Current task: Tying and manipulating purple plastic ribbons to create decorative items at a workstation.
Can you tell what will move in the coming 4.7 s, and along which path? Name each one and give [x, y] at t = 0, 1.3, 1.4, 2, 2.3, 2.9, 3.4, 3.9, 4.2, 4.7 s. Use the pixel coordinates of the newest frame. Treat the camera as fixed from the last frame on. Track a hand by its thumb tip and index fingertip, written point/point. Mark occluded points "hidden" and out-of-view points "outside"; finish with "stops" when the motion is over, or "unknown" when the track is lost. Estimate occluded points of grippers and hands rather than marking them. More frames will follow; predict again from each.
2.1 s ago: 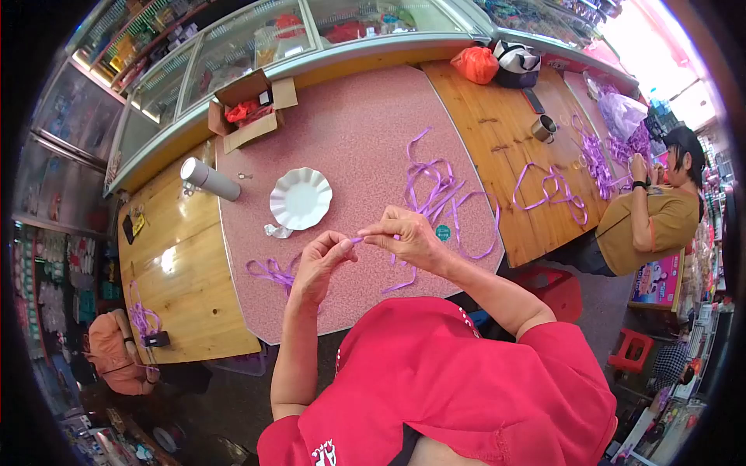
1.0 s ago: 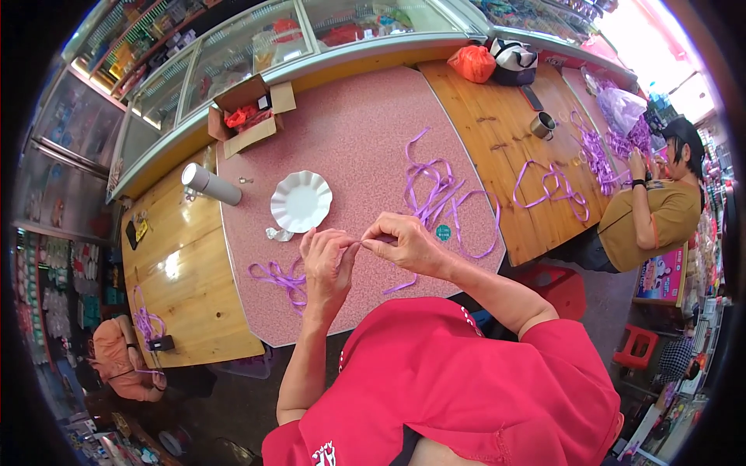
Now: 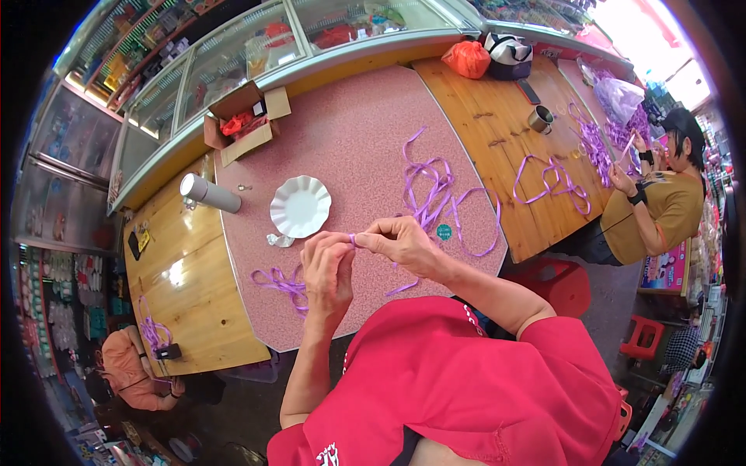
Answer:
purple plastic ribbon: [352, 240] [356, 250] [356, 249] [354, 247] [356, 248] [361, 252] [358, 249] [364, 251] [368, 253] [371, 254]
left hand: [351, 250]/[349, 248] [351, 255]/[349, 250] [348, 255]/[345, 250] [353, 251]/[347, 251] [355, 251]/[349, 248] [364, 255]/[358, 252] [350, 250]/[350, 246] [361, 253]/[360, 249] [363, 254]/[363, 252] [367, 260]/[368, 257]
right hand: [360, 241]/[361, 246] [364, 256]/[360, 248] [364, 254]/[360, 248] [362, 249]/[358, 246] [365, 244]/[361, 252] [367, 253]/[369, 249] [368, 251]/[366, 249] [375, 249]/[373, 242] [380, 252]/[374, 247] [380, 257]/[377, 248]

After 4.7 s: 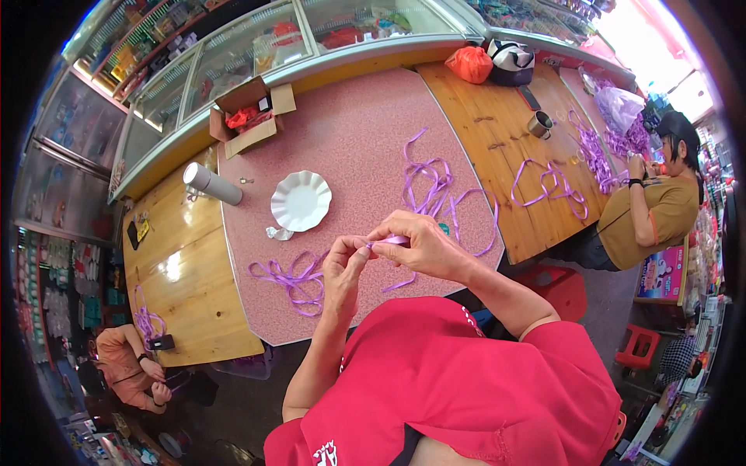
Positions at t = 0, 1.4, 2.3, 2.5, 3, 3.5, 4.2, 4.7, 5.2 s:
purple plastic ribbon: [369, 243] [367, 259] [355, 251] [354, 243] [352, 247] [380, 248] [347, 244] [350, 235] [357, 238]
left hand: [366, 249]/[366, 247] [360, 260]/[357, 257] [334, 261]/[335, 263] [286, 260]/[294, 261] [256, 269]/[247, 263] [373, 258]/[377, 242] [240, 275]/[245, 278] [224, 274]/[231, 279] [389, 258]/[405, 243]
right hand: [378, 245]/[376, 237] [377, 264]/[378, 257] [377, 251]/[376, 251] [398, 244]/[395, 238] [403, 235]/[395, 234] [377, 258]/[385, 267] [440, 218]/[440, 226] [459, 204]/[455, 205] [402, 233]/[392, 227]

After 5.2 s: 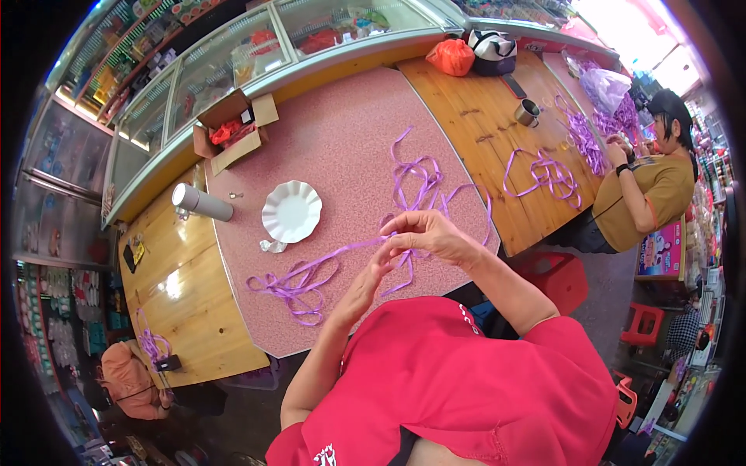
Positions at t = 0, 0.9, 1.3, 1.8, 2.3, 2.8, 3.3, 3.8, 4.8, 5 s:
purple plastic ribbon: [350, 247] [363, 225] [374, 223] [365, 267] [355, 250] [366, 272] [365, 270] [368, 264] stops
left hand: [384, 265]/[399, 247] [242, 266]/[249, 252] [228, 280]/[235, 265] [276, 250]/[286, 241] [361, 255]/[364, 260] [349, 250]/[350, 240] [356, 254]/[355, 242] [358, 256]/[357, 250] stops
right hand: [395, 239]/[384, 233] [482, 182]/[475, 173] [496, 175]/[490, 165] [467, 186]/[456, 175] [362, 254]/[354, 247] [375, 233]/[365, 222] [371, 241]/[362, 232] [370, 249]/[363, 243] [371, 250]/[367, 245] [372, 254]/[368, 249]

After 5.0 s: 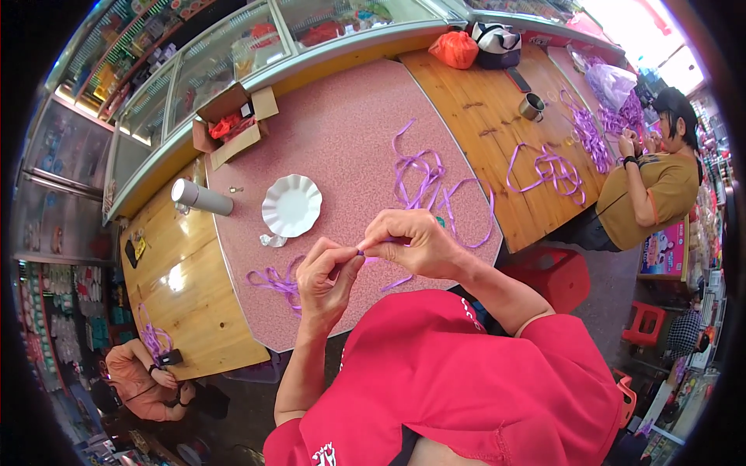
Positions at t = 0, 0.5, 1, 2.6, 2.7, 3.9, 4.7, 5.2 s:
purple plastic ribbon: [369, 260] [363, 268] [303, 277] [306, 275] [306, 275] hidden hidden hidden
purple plastic ribbon: hidden hidden [403, 235] [406, 213] [404, 212] [380, 225] [377, 230] [382, 239]
left hand: [361, 257]/[357, 251] [339, 255]/[339, 249] [281, 273]/[269, 262] [298, 213]/[296, 213] [297, 213]/[295, 214] [379, 230]/[377, 221] [377, 235]/[371, 230] [375, 251]/[374, 251]
right hand: [370, 252]/[366, 247] [374, 222]/[362, 213] [406, 229]/[408, 226] [411, 205]/[411, 208] [409, 204]/[409, 207] [386, 223]/[386, 225] [386, 230]/[382, 224] [386, 232]/[385, 229]

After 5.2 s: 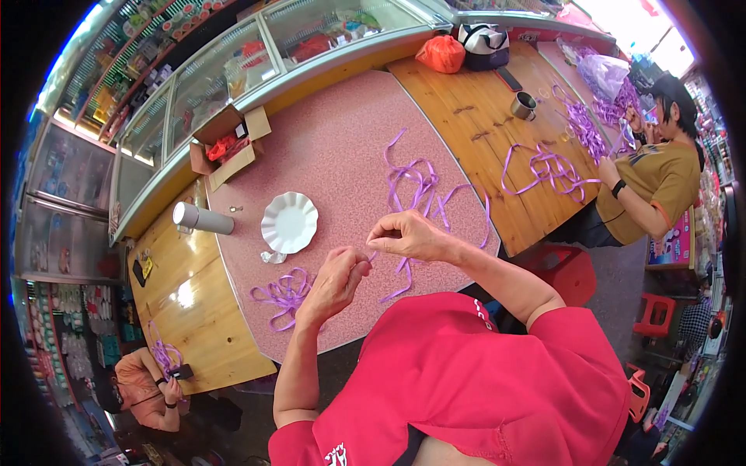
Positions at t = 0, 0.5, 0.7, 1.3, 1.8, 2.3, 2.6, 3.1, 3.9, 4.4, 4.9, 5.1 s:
purple plastic ribbon: [372, 254] [341, 257] [337, 252] [342, 248] [335, 252] [337, 263] [340, 258] [340, 266] [340, 254] stops
left hand: [365, 266]/[364, 266] [323, 266]/[328, 267] [322, 268]/[324, 267] [342, 260]/[340, 257] [337, 264]/[332, 261] [340, 279]/[338, 275] [341, 270]/[335, 271] [335, 263]/[332, 261] [339, 257]/[337, 256] stops
right hand: [375, 247]/[374, 244] [367, 257]/[366, 249] [353, 246]/[351, 243] [354, 254]/[353, 249] [345, 257]/[346, 259] [339, 263]/[342, 267] [348, 259]/[345, 261] [349, 266]/[347, 258] [346, 258]/[349, 251] stops

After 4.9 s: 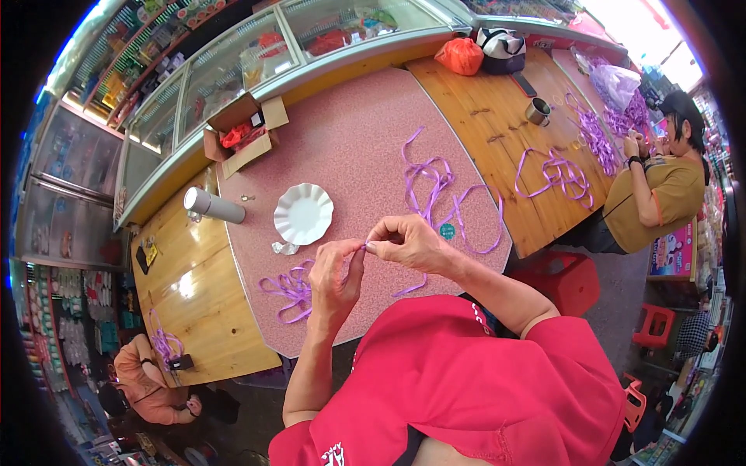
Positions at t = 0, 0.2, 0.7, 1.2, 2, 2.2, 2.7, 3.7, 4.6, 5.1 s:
right hand: [369, 246]/[369, 247] [370, 249]/[368, 244] [375, 249]/[373, 244] [381, 252]/[376, 245] [381, 256]/[378, 248] [380, 252]/[378, 245] [377, 255]/[377, 247] [381, 252]/[380, 246] [390, 239]/[391, 240] [389, 246]/[392, 247]

